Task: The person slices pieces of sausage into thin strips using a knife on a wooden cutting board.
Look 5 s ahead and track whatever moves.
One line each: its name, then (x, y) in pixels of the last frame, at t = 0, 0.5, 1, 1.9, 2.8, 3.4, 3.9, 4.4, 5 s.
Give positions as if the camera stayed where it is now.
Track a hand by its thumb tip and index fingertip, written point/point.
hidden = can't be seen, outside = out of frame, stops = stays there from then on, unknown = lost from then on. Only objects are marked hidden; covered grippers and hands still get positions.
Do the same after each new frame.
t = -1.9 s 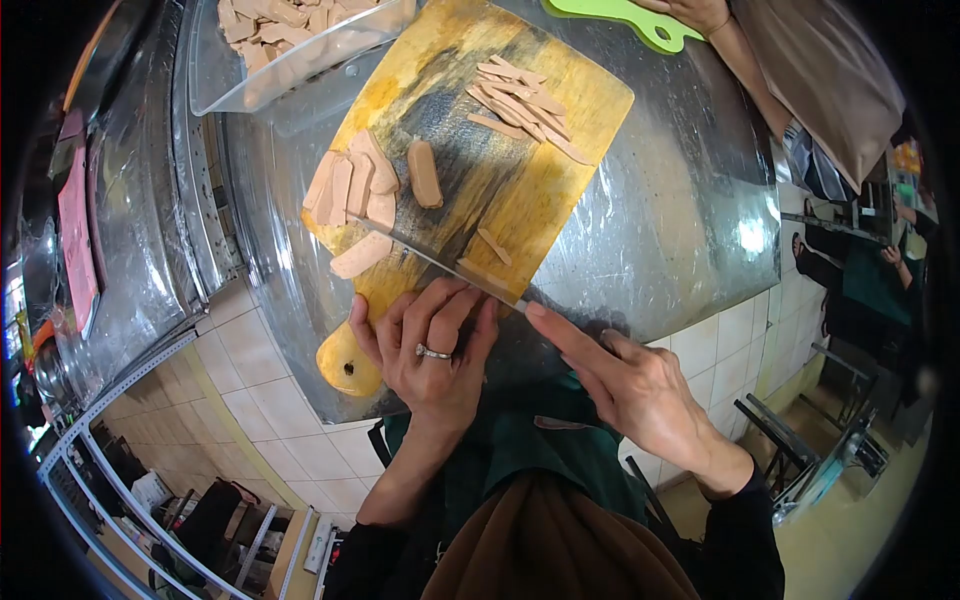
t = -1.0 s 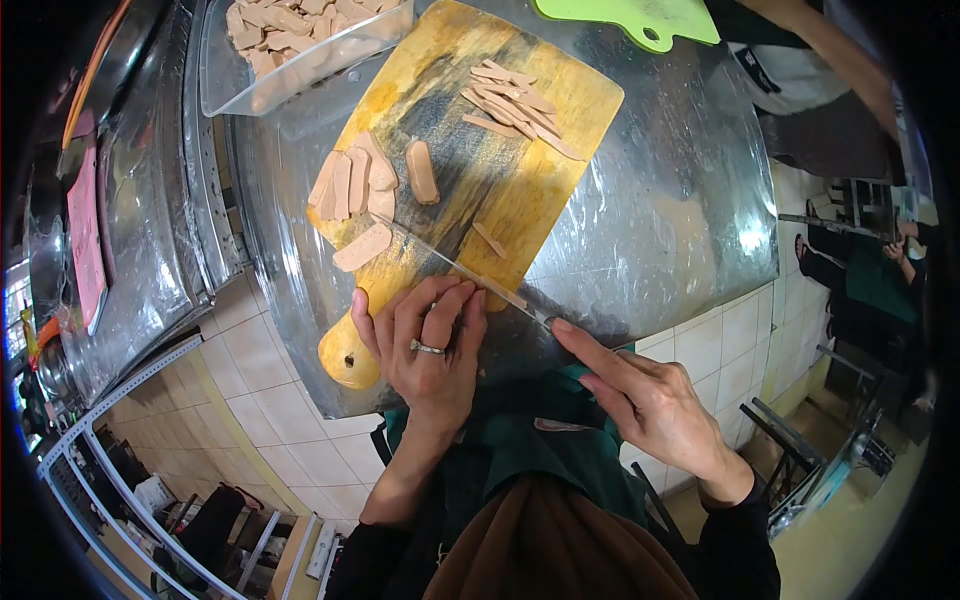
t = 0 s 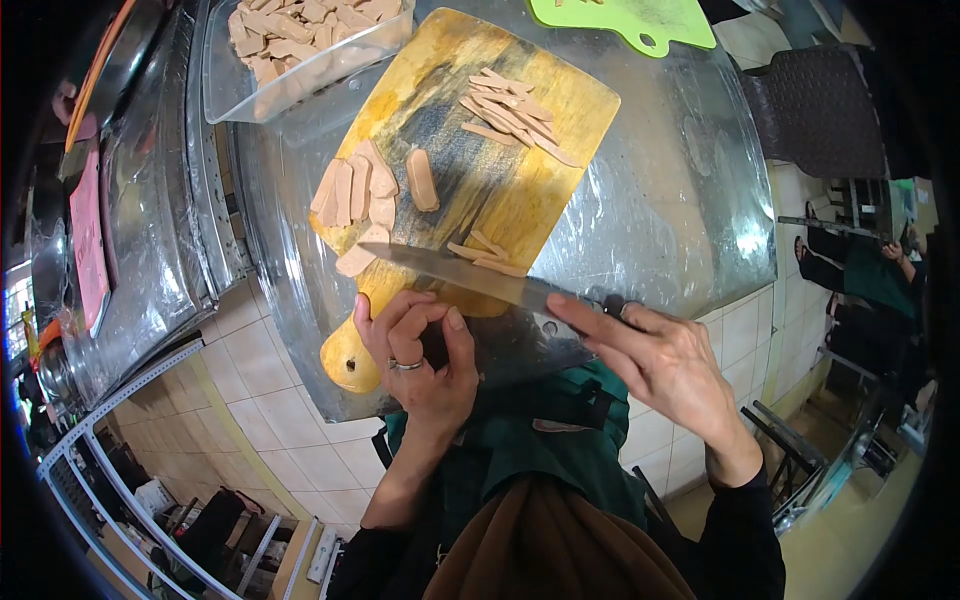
kitchen knife with black handle: (510, 289) (579, 195) (569, 195) (580, 221) (555, 261) (539, 272) (537, 285) (524, 284) (516, 255)
partly cut sausage slice: (487, 261) (501, 151) (514, 139) (516, 152) stops
thin sausage strip: (490, 244) (504, 143) hidden hidden hidden hidden hidden hidden hidden
oblong sausage slice: (422, 180) (422, 180) (425, 187) (431, 201) (469, 234) (474, 231) (478, 238) (472, 244) (477, 236)
left hand: (450, 312)/(437, 307) (446, 310)/(435, 301) (494, 178)/(474, 140) (443, 192)/(430, 158) (457, 265)/(442, 231) (481, 265)/(460, 237) (475, 269)/(455, 232) (474, 274)/(456, 236) (482, 264)/(464, 229)
right hand: (597, 348)/(564, 300) (639, 252)/(612, 205) (638, 258)/(614, 208) (655, 297)/(641, 253) (608, 349)/(595, 276) (623, 369)/(595, 303) (623, 398)/(589, 309) (613, 395)/(573, 294) (596, 340)/(562, 261)

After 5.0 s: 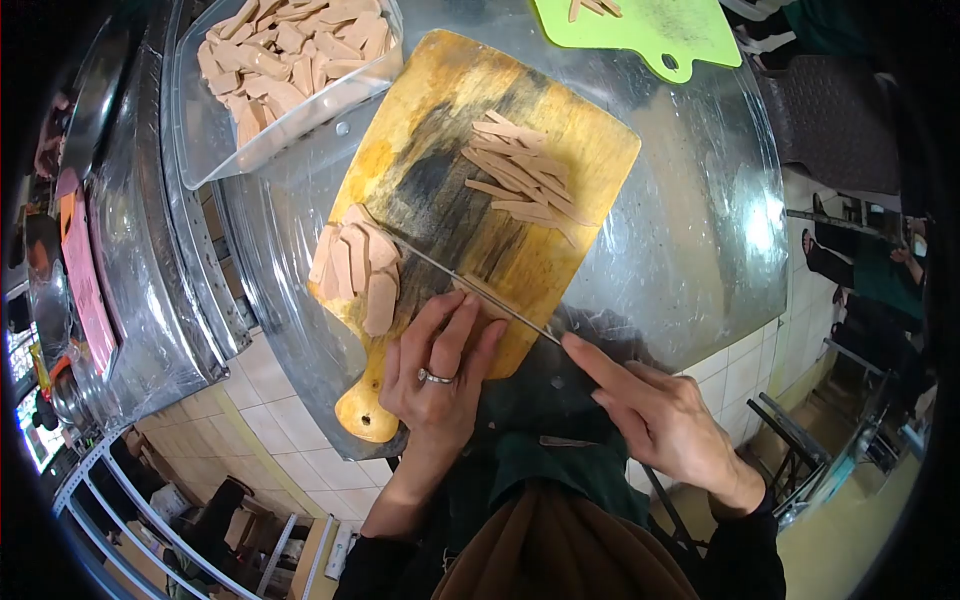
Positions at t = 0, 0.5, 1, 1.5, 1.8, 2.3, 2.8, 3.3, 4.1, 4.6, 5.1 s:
kitchen knife with black handle: (525, 321) (533, 343) (535, 353) (534, 325) (533, 320) (535, 341) (512, 324) (534, 286) (598, 294) (556, 310) (594, 289)
oblong sausage slice: (485, 297) (484, 296) (481, 296) (490, 295) (487, 292) (488, 290) (484, 285) (496, 245) (522, 230) (518, 239) (526, 235)
left hand: (491, 324)/(471, 300) (489, 328)/(466, 307) (487, 333)/(464, 307) (495, 323)/(471, 299) (486, 320)/(470, 303) (480, 318)/(466, 302) (479, 317)/(468, 303) (480, 307)/(472, 298) (484, 247)/(481, 235) (337, 269)/(315, 234) (338, 274)/(325, 257)
right hand: (602, 401)/(572, 334) (623, 429)/(577, 362) (619, 438)/(577, 373) (614, 406)/(577, 336) (610, 400)/(578, 337) (614, 425)/(580, 361) (597, 409)/(557, 341) (621, 365)/(588, 313) (640, 370)/(638, 322) (626, 374)/(609, 331) (643, 356)/(632, 305)

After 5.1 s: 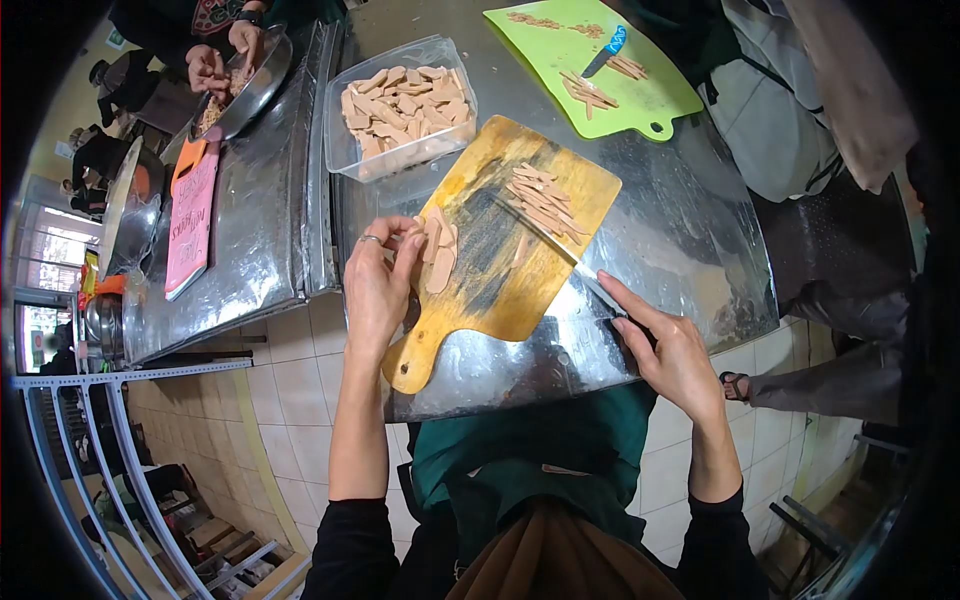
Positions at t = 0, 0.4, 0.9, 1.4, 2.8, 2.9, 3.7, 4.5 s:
kitchen knife with black handle: (578, 267) (564, 275) (566, 290) (562, 304) (568, 299) (567, 299) (561, 295) (548, 319)
flat oval sausage slice: (418, 228) (491, 292) (505, 303) (496, 309) (499, 317) (486, 311) (489, 309) (505, 302)
left hand: (417, 243)/(411, 232) (490, 303)/(487, 286) (490, 321)/(490, 281) (474, 310)/(478, 298) (496, 300)/(494, 292) (476, 298)/(475, 286) (484, 303)/(478, 277) (494, 314)/(490, 286)
right hand: (619, 327)/(603, 278) (615, 341)/(593, 292) (614, 349)/(595, 301) (607, 361)/(591, 317) (610, 358)/(597, 313) (609, 356)/(594, 312) (604, 358)/(592, 313) (598, 381)/(581, 325)

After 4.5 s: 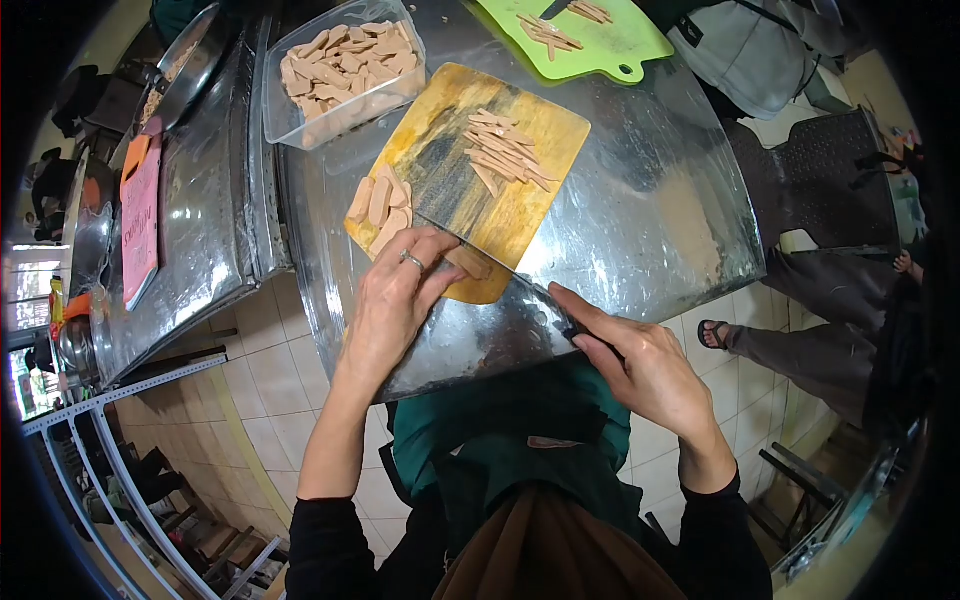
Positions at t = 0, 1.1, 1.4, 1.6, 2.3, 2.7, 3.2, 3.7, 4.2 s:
kitchen knife with black handle: (521, 277) (520, 290) (521, 293) (536, 274) (532, 286) (544, 271) (550, 263) (551, 264) (527, 275)
narrow sausage slice: (471, 258) (467, 255) (467, 253) (465, 254) (465, 253) (469, 252) (472, 224) stops
left hand: (459, 278)/(452, 247) (459, 300)/(462, 266) (459, 295)/(464, 265) (458, 293)/(459, 260) (454, 272)/(446, 244) (455, 266)/(447, 250) (455, 255)/(453, 231) (467, 283)/(470, 237) (468, 282)/(472, 237)
right hand: (582, 342)/(558, 282) (595, 369)/(567, 313) (597, 370)/(566, 307) (602, 352)/(576, 292) (600, 359)/(573, 304) (610, 351)/(588, 294) (613, 339)/(592, 283) (611, 344)/(588, 282) (590, 360)/(561, 292)

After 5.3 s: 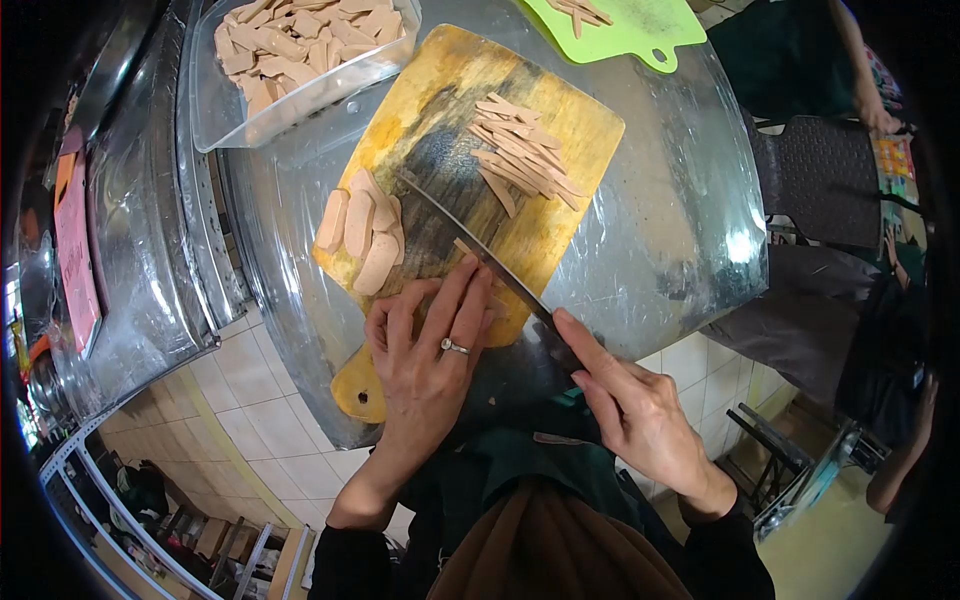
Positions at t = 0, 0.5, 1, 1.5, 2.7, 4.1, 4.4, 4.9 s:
kitchen knife with black handle: (525, 295) (508, 285) (522, 249) (533, 307) (506, 311) (541, 335) (540, 336) (533, 304)
flat oval sausage slice: (494, 312) (494, 312) (494, 312) (483, 305) (474, 295) (471, 299) stops
narrow sausage slice: (475, 256) (482, 261) (479, 220) (500, 206) stops
left hand: (478, 314)/(479, 273) (475, 313)/(477, 276) (474, 313)/(477, 273) (468, 324)/(469, 298) (467, 333)/(471, 300) (465, 335)/(467, 304) stops
right hand: (581, 379)/(564, 309) (568, 377)/(545, 307) (573, 328)/(556, 249) (599, 380)/(572, 327) (587, 385)/(554, 326) (617, 413)/(590, 360) (615, 414)/(589, 364) (594, 375)/(573, 323)

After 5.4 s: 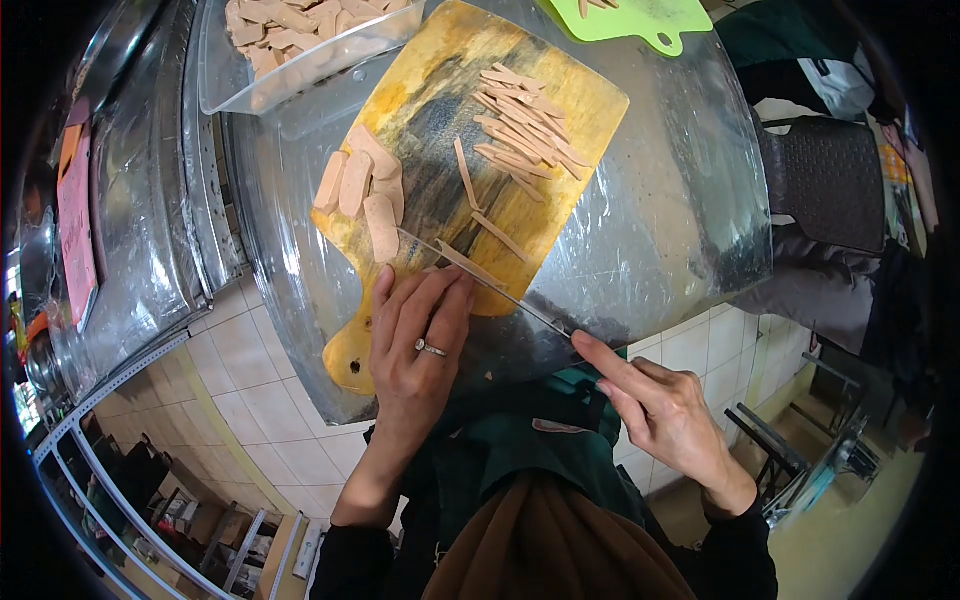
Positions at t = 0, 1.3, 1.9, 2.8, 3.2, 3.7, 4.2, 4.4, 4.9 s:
kitchen knife with black handle: (533, 310) (536, 312) (585, 236) (559, 280) (568, 280) (556, 285) (537, 266) (555, 251) (551, 285)
flat oval sausage slice: (470, 265) (499, 245) (521, 168) stops
rounded sausage slice: (355, 181) (355, 181) (359, 172) (478, 250) (484, 245) (487, 248) stops
left hand: (457, 308)/(463, 279) (408, 299)/(405, 274) (405, 218)/(386, 176) (465, 278)/(449, 251) (473, 276)/(463, 248) (468, 278)/(473, 249) (466, 280)/(478, 245) (464, 280)/(478, 245) (454, 284)/(472, 250)
right hand: (605, 392)/(580, 329) (612, 391)/(587, 340) (634, 316)/(621, 259) (614, 351)/(600, 296) (624, 356)/(613, 297) (634, 365)/(609, 303) (619, 336)/(585, 272) (621, 332)/(602, 263) (627, 361)/(602, 299)

